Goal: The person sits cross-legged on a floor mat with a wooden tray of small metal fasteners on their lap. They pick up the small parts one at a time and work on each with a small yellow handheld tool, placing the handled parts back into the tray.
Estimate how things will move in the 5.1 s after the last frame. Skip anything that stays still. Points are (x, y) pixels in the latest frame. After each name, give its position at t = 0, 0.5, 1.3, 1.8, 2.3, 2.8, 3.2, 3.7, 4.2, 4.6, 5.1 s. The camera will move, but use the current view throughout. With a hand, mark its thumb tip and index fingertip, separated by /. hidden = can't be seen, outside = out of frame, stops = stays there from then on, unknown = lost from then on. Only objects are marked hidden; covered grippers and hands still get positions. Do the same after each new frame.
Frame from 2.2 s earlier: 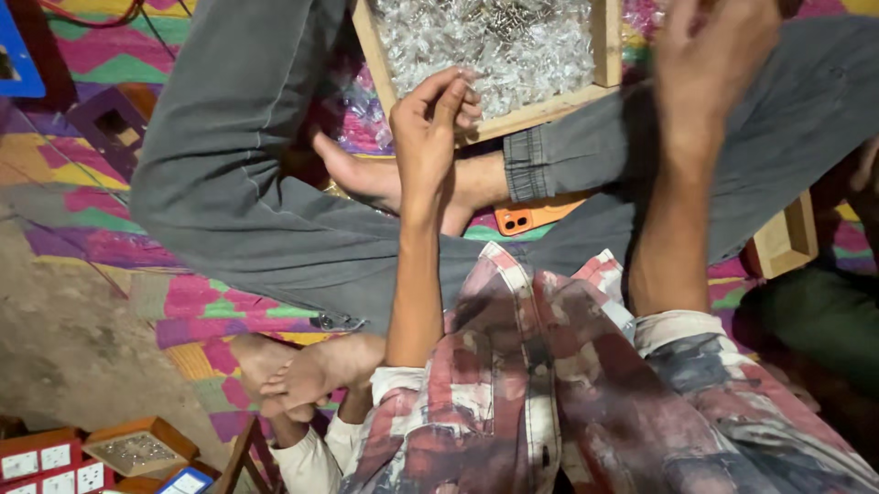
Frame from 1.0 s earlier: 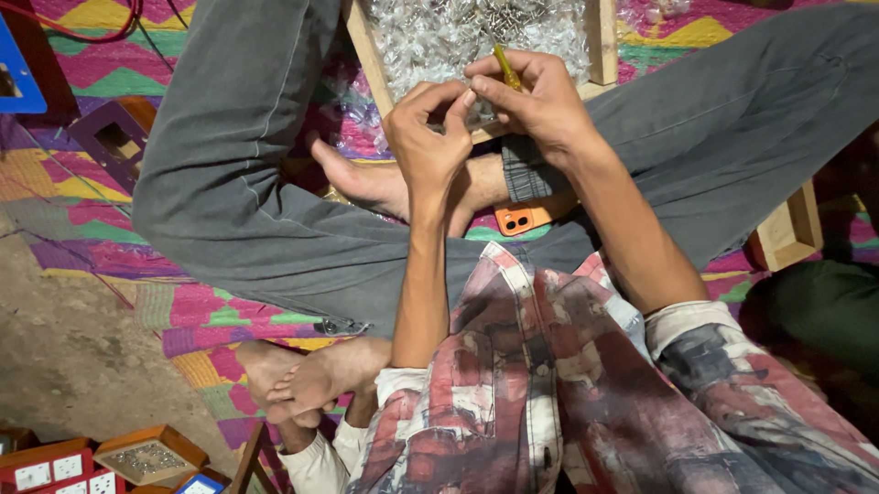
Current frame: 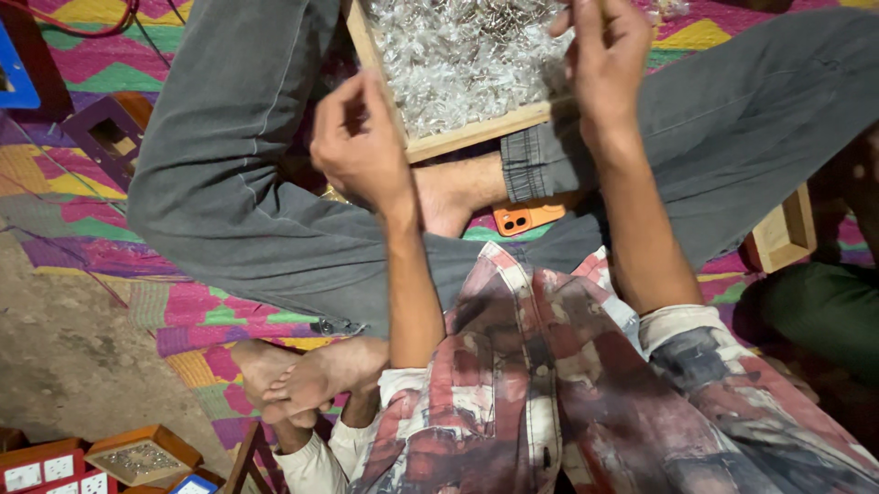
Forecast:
small yellow screwdriver: (593, 11) (524, 38) (540, 70) (516, 57) (439, 34) (500, 40) (483, 56) (450, 55) (463, 28) (475, 6) (468, 33)
small clear plastic part with metal fastener: hidden hidden hidden hidden hidden (449, 56) (442, 47) (425, 41) (435, 19) (433, 16) (431, 31)
left hand: (371, 79)/(363, 75) (359, 67)/(319, 46) (486, 73)/(481, 65) (343, 101)/(311, 77) (390, 72)/(385, 67) (451, 65)/(448, 48) (436, 60)/(433, 49) (417, 47)/(414, 33) (421, 34)/(416, 23) (418, 29)/(416, 17) (421, 29)/(421, 27)
right hand: outside/(561, 15) (509, 58)/(522, 38) (505, 82)/(504, 72) (492, 54)/(492, 42) (428, 49)/(437, 37) (463, 50)/(462, 50) (483, 59)/(465, 36) (449, 65)/(437, 49) (443, 25)/(441, 20) (453, 7)/outside (436, 30)/(441, 22)

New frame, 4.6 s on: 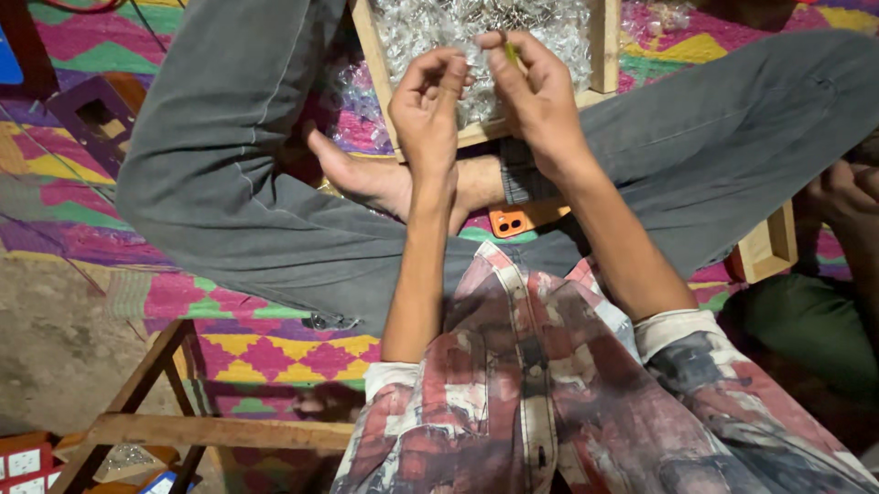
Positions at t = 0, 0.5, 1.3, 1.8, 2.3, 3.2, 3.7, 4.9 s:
small yellow screwdriver: (512, 55) (505, 77) (518, 135) (546, 58) (580, 40) (546, 58) (536, 67) hidden
left hand: (458, 67)/(455, 56) (461, 67)/(459, 65) (392, 57)/(400, 55) (445, 64)/(447, 49) (466, 72)/(459, 67) (486, 68)/(477, 65) (485, 73)/(459, 68) (404, 61)/(386, 55)
right hand: (494, 56)/(480, 45) (477, 73)/(481, 66) (490, 107)/(493, 103) (520, 46)/(531, 41) (555, 25)/(563, 25) (521, 63)/(523, 59) (505, 71)/(507, 73) (590, 17)/(613, 2)

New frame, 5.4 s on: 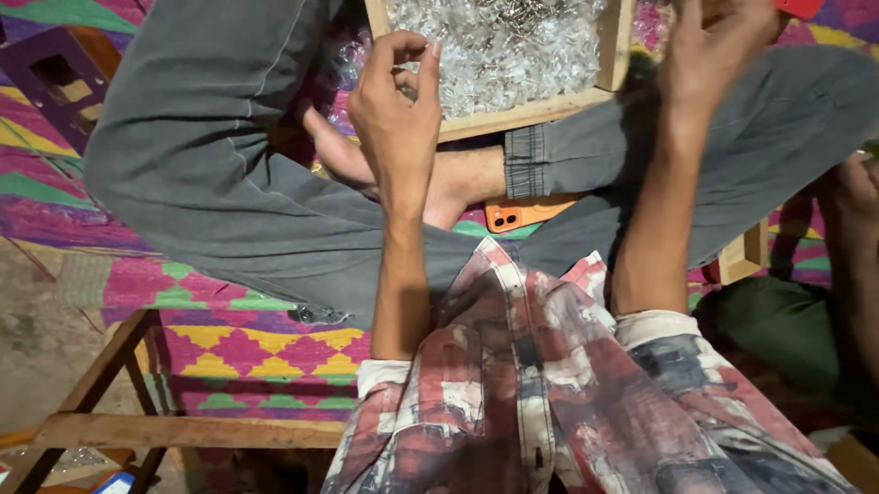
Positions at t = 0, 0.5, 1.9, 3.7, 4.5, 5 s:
small yellow screwdriver: hidden hidden (565, 67) (593, 28) (628, 31) (606, 41)
left hand: (431, 49)/(416, 43) (434, 48)/(414, 40) (457, 33)/(449, 20) (472, 55)/(468, 57) (530, 72)/(513, 38) (532, 83)/(526, 72)
right hand: outside (603, 38)/(628, 18) (599, 71)/(602, 65) (571, 58)/(591, 38) (585, 33)/(594, 34) (563, 53)/(568, 43)

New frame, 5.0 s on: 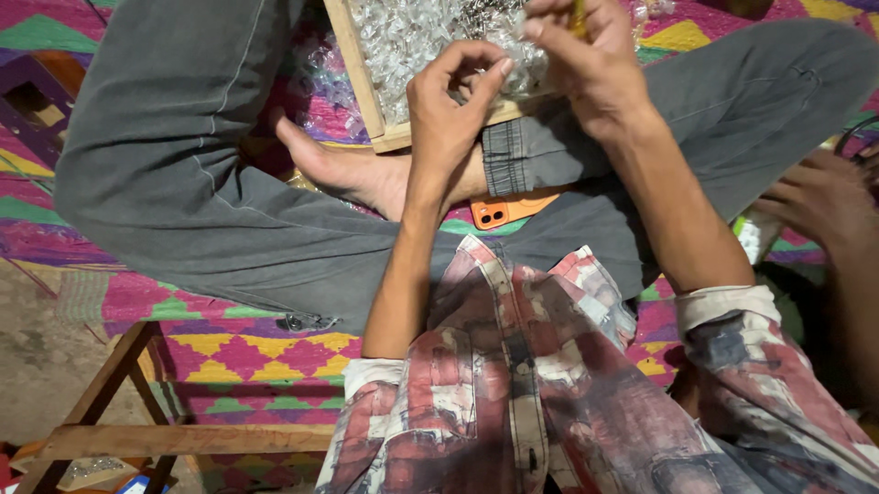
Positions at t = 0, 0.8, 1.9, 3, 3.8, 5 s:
small yellow screwdriver: (580, 16) (531, 19) (528, 11) (538, 41) (530, 37) (479, 62)
left hand: (507, 67)/(500, 56) (428, 47)/(422, 43) (444, 47)/(434, 43) (477, 56)/(475, 48) (481, 53)/(475, 39) (450, 37)/(449, 30)
right hand: (537, 33)/(542, 21) (534, 37)/(548, 20) (547, 27)/(551, 9) (497, 43)/(501, 35) (493, 39)/(501, 42) (483, 67)/(461, 42)

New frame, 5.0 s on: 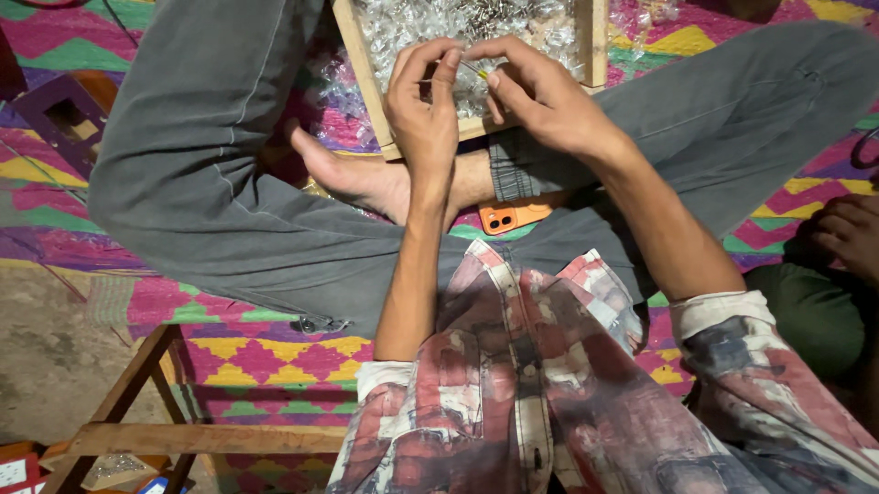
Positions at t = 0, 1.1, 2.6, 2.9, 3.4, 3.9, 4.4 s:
small yellow screwdriver: (482, 74) (692, 0) hidden hidden (523, 54) (529, 42) (518, 54)
left hand: (454, 51)/(453, 45) (454, 55)/(447, 48) (473, 62)/(481, 56) (473, 67)/(473, 49) (476, 67)/(458, 60) (479, 62)/(475, 57) (470, 64)/(470, 70)
right hand: (486, 79)/(464, 56) outside outside outside (494, 67)/(492, 62) (496, 55)/(495, 55) (486, 67)/(484, 58)

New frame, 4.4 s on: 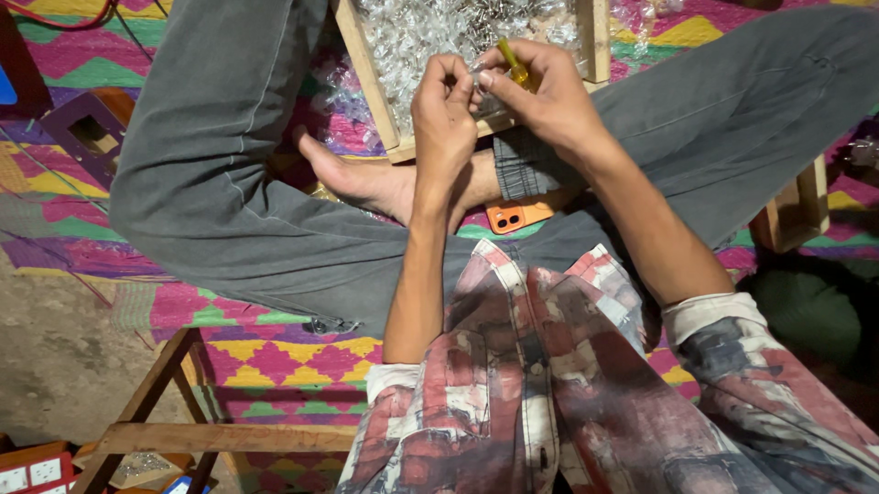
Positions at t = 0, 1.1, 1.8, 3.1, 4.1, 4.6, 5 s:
small yellow screwdriver: (514, 63) (510, 71) (512, 67) (488, 62) (531, 40) (518, 57) (484, 72)
small clear plastic part with metal fastener: hidden hidden hidden hidden hidden (480, 62) (446, 51)
left hand: (468, 74)/(468, 80) (457, 80)/(456, 80) (473, 77)/(465, 81) (387, 77)/(374, 58) (469, 70)/(458, 39) (477, 68)/(475, 56) (434, 60)/(436, 39)
right hand: (482, 77)/(481, 68) (481, 85)/(485, 77) (480, 79)/(479, 69) (471, 81)/(484, 62) (501, 55)/(507, 59) (485, 66)/(493, 67) (488, 79)/(469, 43)

